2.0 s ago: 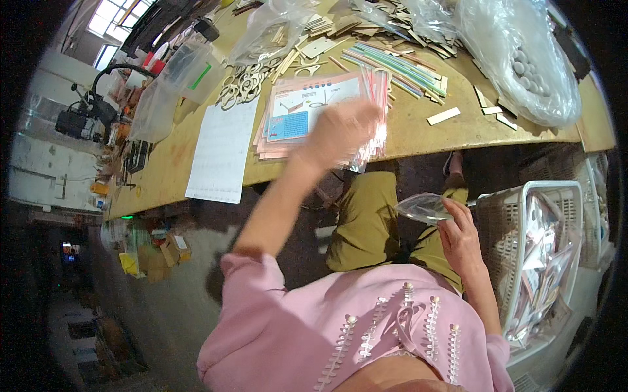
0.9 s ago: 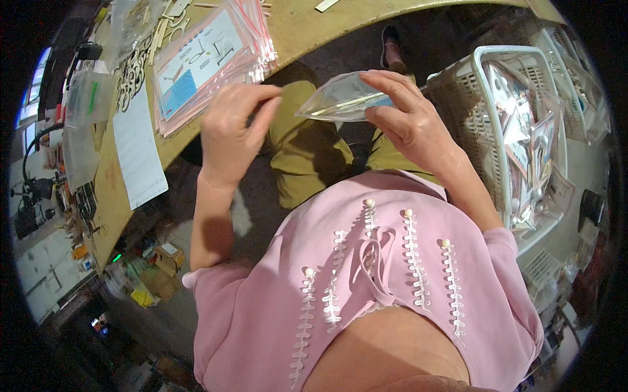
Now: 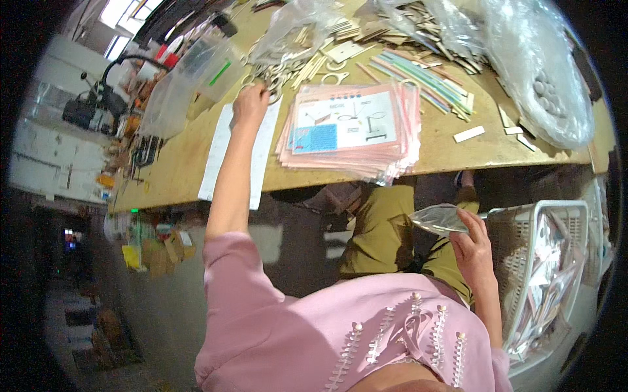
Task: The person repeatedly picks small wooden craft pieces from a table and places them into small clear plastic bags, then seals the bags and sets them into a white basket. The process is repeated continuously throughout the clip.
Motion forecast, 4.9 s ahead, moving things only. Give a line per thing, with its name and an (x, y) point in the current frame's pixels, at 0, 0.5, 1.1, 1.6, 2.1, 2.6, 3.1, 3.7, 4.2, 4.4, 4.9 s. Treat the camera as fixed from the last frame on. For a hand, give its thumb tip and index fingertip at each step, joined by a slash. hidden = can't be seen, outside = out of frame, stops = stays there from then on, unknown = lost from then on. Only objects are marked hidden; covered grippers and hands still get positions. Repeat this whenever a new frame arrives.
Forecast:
clear zip bag with instruction card: (439, 220) (438, 201) (456, 212) (448, 215) (451, 215) (466, 198) (469, 221) (473, 218) (471, 219) stops
wooden ring piece: (261, 86) (361, 103) (460, 216) hidden hidden hidden hidden hidden hidden hidden hidden
narrow wooden stick: hidden hidden hidden hidden (330, 51) (468, 202) hidden hidden hidden hidden hidden
short wooden strip: hidden hidden hidden hidden hidden hidden hidden hidden hidden (461, 54) (464, 93)
left hand: (268, 91)/(263, 91) (347, 105)/(350, 97) (446, 217)/(460, 209) (386, 139)/(386, 136) (329, 57)/(328, 51) (449, 198)/(463, 190) (423, 44)/(431, 41) (422, 29)/(423, 25) (474, 58)/(465, 55) (468, 52)/(459, 45) (462, 84)/(461, 80)
right hand: (454, 239)/(457, 236) (453, 223)/(458, 218) (465, 244)/(468, 233) (462, 241)/(465, 234) (463, 239)/(465, 235) (467, 222)/(474, 216) (474, 246)/(481, 243) (478, 244)/(483, 240) (477, 245)/(481, 241) stops

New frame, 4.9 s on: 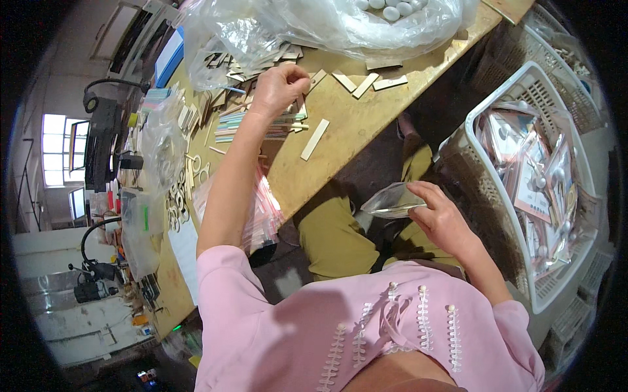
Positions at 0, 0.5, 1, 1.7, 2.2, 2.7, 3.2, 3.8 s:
clear zip bag with instruction card: (391, 201) (393, 205) (398, 201) (398, 178) (409, 180) (425, 175) (417, 202) (366, 234)
short wooden strip: (316, 79) (312, 81) (310, 73) (401, 162) hidden hidden hidden hidden
small white ball: hidden hidden hidden hidden outside (429, 72) (427, 207) hidden
left hand: (301, 78)/(300, 73) (282, 65)/(279, 61) (308, 81)/(301, 78) (397, 165)/(393, 157) (385, 7)/outside (421, 85)/(419, 58) (389, 209)/(391, 197) (326, 233)/(328, 229)
right hand: (416, 219)/(418, 215) (418, 222)/(420, 219) (421, 220)/(425, 215) (421, 199)/(425, 193) (428, 203)/(435, 199) (446, 199)/(449, 192) (439, 215)/(441, 207) (403, 224)/(403, 216)

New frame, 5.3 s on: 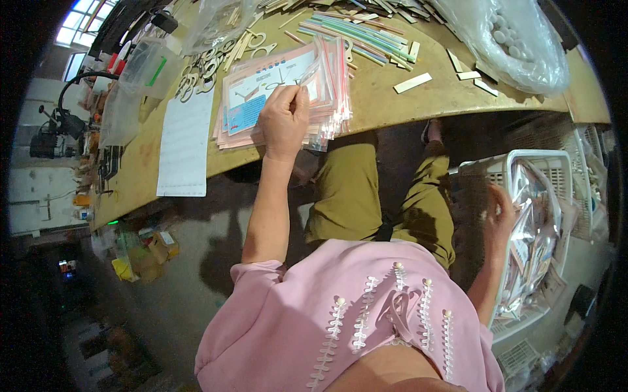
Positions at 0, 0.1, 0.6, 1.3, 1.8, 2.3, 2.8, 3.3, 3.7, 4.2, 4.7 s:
clear zip bag with instruction card: (270, 93) (268, 92) (375, 154) (425, 180) (424, 194) (428, 202) (434, 170) (399, 176) (396, 183) (383, 164) (394, 158)
pale green straw: hidden hidden hidden hidden hidden (382, 52) (394, 103) (410, 185) (409, 189) (397, 171) hidden
wooden ring piece: hidden hidden hidden hidden hidden hidden hidden hidden hidden (216, 63) (396, 162)
left hand: (303, 90)/(299, 93) (295, 89)/(293, 90) (380, 208)/(389, 205) (395, 171)/(397, 171) (402, 175)/(403, 169) (383, 55)/(386, 53) (350, 84)/(306, 33) (396, 189)/(391, 187) (234, 62)/(223, 55) (216, 60)/(222, 60) (330, 39)/(330, 35)
right hand: (492, 198)/(491, 186) (477, 187)/(475, 177) (420, 189)/(414, 203) (411, 209)/(416, 208) (439, 211)/(436, 202) (443, 221)/(440, 213) (439, 192)/(447, 191) (415, 200)/(418, 197) (421, 200)/(424, 197) (410, 185)/(416, 182) (415, 184)/(422, 179)

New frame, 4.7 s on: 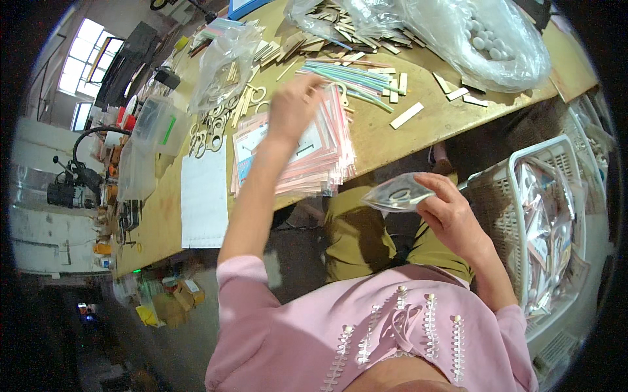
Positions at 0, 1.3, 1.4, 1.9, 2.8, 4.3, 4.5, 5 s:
clear zip bag with instruction card: (396, 193) (420, 192) (425, 194) (419, 190) (433, 181) (450, 185) (454, 172) (471, 174)
wide wooden plate: hidden hidden (288, 44) (288, 51) (442, 176) hidden hidden hidden
short wooden strip: hidden hidden hidden hidden hidden (403, 40) (435, 72) hidden
left hand: (321, 88)/(320, 84) (302, 55)/(286, 37) (293, 52)/(279, 38) (281, 63)/(276, 53) (426, 168)/(426, 160) (402, 40)/(400, 37) (435, 68)/(432, 75) (474, 55)/(478, 49)
right hand: (421, 211)/(426, 206) (441, 210)/(446, 205) (446, 215)/(449, 208) (440, 210)/(443, 203) (443, 199)/(449, 195) (465, 208)/(471, 205) (469, 198)/(475, 192) (480, 201)/(487, 198)

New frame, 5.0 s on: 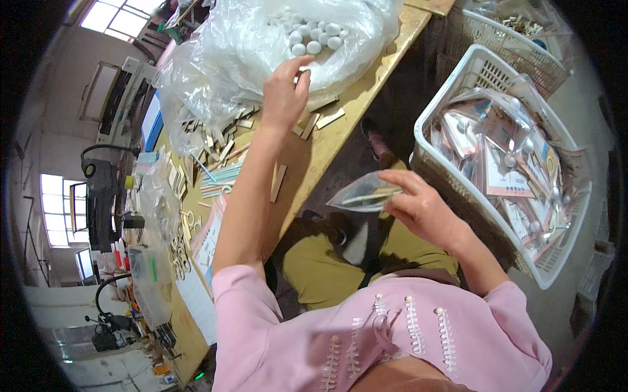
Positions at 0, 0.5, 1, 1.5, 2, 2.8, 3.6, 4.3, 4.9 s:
clear zip bag with instruction card: (363, 194) (376, 202) (357, 203) (321, 259) (331, 262) (520, 116) hidden hidden hidden
clear zip bag with instruction card: (207, 250) (207, 250) (207, 250) (207, 250) (207, 250) (213, 263) (325, 243) (347, 244) (340, 261)
small white ball: hidden (309, 51) (373, 209) hidden hidden hidden hidden hidden hidden
left hand: (306, 71)/(309, 60) (317, 55)/(311, 48) (338, 223)/(330, 198) (284, 262)/(291, 261) (329, 255)/(324, 255) (237, 242)/(231, 237) (330, 277)/(334, 269) (330, 243)/(332, 240) (339, 260)/(337, 257)
right hand: (388, 211)/(393, 205) (403, 219)/(408, 213) (386, 218)/(384, 213) (354, 234)/(351, 230) (340, 249)/(335, 245) (551, 142)/(554, 130) (354, 255)/(352, 263) (363, 255)/(375, 258) (391, 246)/(384, 245)

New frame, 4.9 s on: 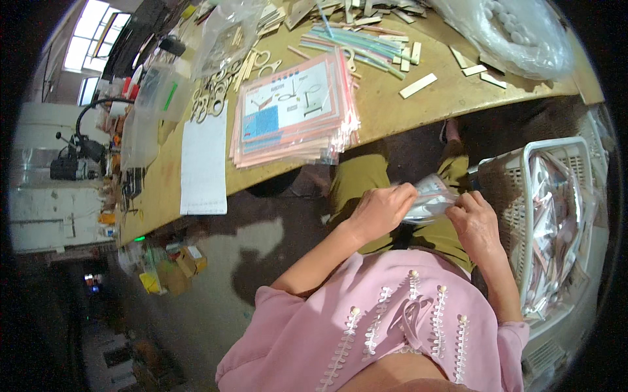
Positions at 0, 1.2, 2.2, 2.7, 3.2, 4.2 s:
clear zip bag with instruction card: (428, 199) (445, 175) (436, 189) (424, 189) (394, 170) (419, 173)
blue straw: (325, 20) (427, 174) (426, 191) (425, 198) (401, 176) hidden
left hand: (411, 198)/(410, 194) (355, 156)/(355, 155) (428, 204)/(429, 200) (228, 99)/(218, 98) (211, 101)/(213, 102) (250, 69)/(245, 69)
right hand: (457, 218)/(452, 213) (451, 203)/(455, 197) (448, 214)/(448, 211) (451, 203)/(452, 202) (432, 187)/(434, 182) (445, 195)/(451, 190)

